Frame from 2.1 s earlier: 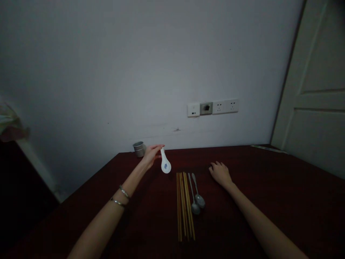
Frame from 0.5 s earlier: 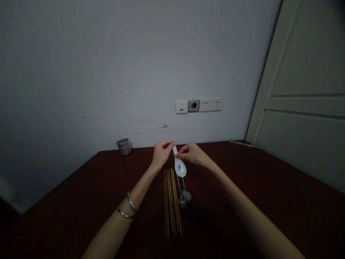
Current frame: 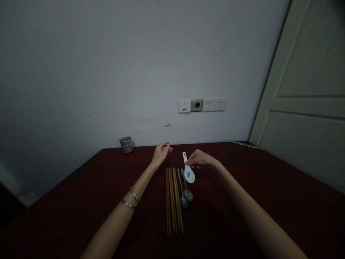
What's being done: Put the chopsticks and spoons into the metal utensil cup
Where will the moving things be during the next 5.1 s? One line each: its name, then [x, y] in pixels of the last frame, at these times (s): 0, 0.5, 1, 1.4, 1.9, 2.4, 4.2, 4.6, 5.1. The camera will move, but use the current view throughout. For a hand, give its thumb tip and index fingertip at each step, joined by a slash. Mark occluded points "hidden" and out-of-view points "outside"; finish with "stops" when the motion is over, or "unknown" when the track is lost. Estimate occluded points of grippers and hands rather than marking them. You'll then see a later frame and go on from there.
white ceramic spoon with blue flower: [188, 170] [190, 178] stops
metal utensil cup: [127, 145] [127, 145] [127, 145] [127, 145] [127, 145] [127, 145] [127, 144] [138, 141] [170, 150]
left hand: [170, 146]/[170, 143] [158, 156]/[159, 157] [159, 158]/[160, 158] [158, 161]/[160, 158] [158, 161]/[160, 159] [158, 161]/[160, 159] [132, 143]/[124, 145] [142, 139]/[136, 139] [172, 151]/[168, 145]
right hand: [185, 164]/[189, 167] [188, 174]/[191, 175] [187, 175]/[191, 175] [188, 175]/[191, 176] [188, 167]/[193, 172] [203, 159]/[203, 156] [204, 160]/[207, 158] stops

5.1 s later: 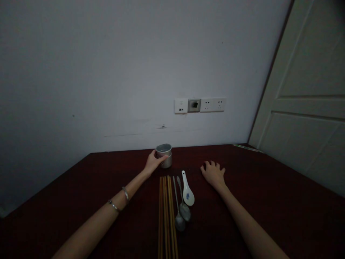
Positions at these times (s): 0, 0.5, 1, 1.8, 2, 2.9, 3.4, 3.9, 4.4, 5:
metal utensil cup: [164, 156] [168, 159] stops
left hand: [166, 156]/[162, 150] [171, 161]/[167, 153] [172, 162]/[168, 154] [158, 174]/[156, 158] [154, 172]/[155, 163] [149, 173]/[153, 170] [156, 175]/[156, 176] [161, 182]/[158, 186] stops

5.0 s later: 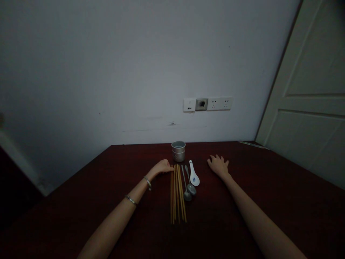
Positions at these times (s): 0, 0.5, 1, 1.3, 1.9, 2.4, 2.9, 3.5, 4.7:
pair of reddish-brown wooden chopsticks: [172, 194] [172, 194] [172, 194] [171, 194] [168, 177] [168, 173] [180, 161] [187, 152] [187, 153]
left hand: [172, 170]/[169, 172] [175, 169]/[170, 168] [174, 169]/[170, 169] [174, 169]/[170, 168] [170, 151]/[167, 155] [171, 146]/[168, 148] [180, 135]/[178, 131] [189, 125]/[189, 126] [188, 128]/[188, 128]
right hand: [209, 159]/[211, 156] [209, 159]/[211, 157] [209, 159]/[211, 157] [209, 159]/[211, 156] [197, 147]/[195, 147] [166, 163]/[164, 163] [177, 152]/[174, 155] [183, 148]/[180, 153] [186, 150]/[179, 151]

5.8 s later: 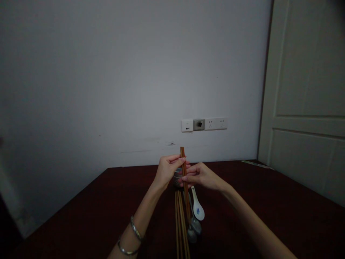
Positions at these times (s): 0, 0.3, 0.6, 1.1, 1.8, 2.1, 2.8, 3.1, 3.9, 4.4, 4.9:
pair of reddish-brown wooden chopsticks: [186, 189] [186, 189] [185, 189] [183, 189] [184, 191] [186, 185] [178, 148] [176, 155] [175, 162] stops
left hand: [186, 159]/[187, 159] [187, 160]/[187, 158] [186, 161]/[186, 159] [185, 160]/[186, 159] [185, 163]/[186, 163] [172, 160]/[174, 157] [155, 176]/[156, 174] stops
right hand: [184, 180]/[179, 182] [184, 181]/[179, 181] [183, 180]/[179, 182] [183, 174]/[179, 173] [182, 175]/[180, 175] [183, 167]/[183, 168] [176, 139]/[177, 139] [174, 147]/[175, 147] [173, 156]/[174, 157] [174, 158]/[174, 158] [173, 160]/[174, 159]

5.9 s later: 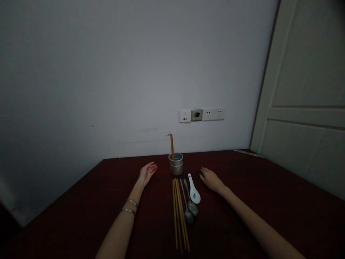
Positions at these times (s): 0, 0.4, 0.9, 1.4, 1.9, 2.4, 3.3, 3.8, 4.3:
pair of light wooden chopsticks: [176, 214] [176, 214] [176, 214] [175, 210] [175, 210] [176, 210] [173, 186] [177, 179] [187, 172]
left hand: [151, 165]/[153, 163] [156, 166]/[158, 167] [170, 185]/[169, 188] [176, 186]/[172, 189] [177, 186]/[172, 185] [178, 186]/[174, 186] [174, 159]/[170, 163] [177, 153]/[173, 155] [186, 151]/[184, 147]
right hand: [201, 175]/[200, 170] [202, 175]/[200, 171] [202, 176]/[200, 172] [203, 176]/[200, 172] [203, 176]/[201, 172] [203, 176]/[201, 172] [202, 163]/[199, 161] [176, 170]/[172, 165] [187, 163]/[180, 158]

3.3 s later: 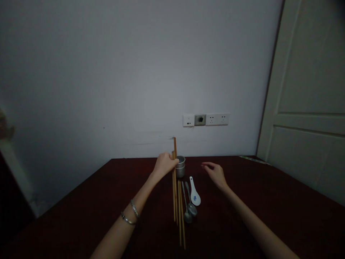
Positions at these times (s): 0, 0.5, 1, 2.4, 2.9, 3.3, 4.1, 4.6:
pair of light wooden chopsticks: [175, 187] [179, 179] [187, 172] stops
left hand: [176, 161]/[172, 164] [178, 155]/[175, 157] [187, 153]/[185, 150] [189, 156]/[188, 154] [189, 156]/[188, 155] [189, 156]/[188, 157] stops
right hand: [204, 166]/[201, 164] [177, 170]/[173, 166] [187, 163]/[181, 159] [189, 168]/[183, 166] stops

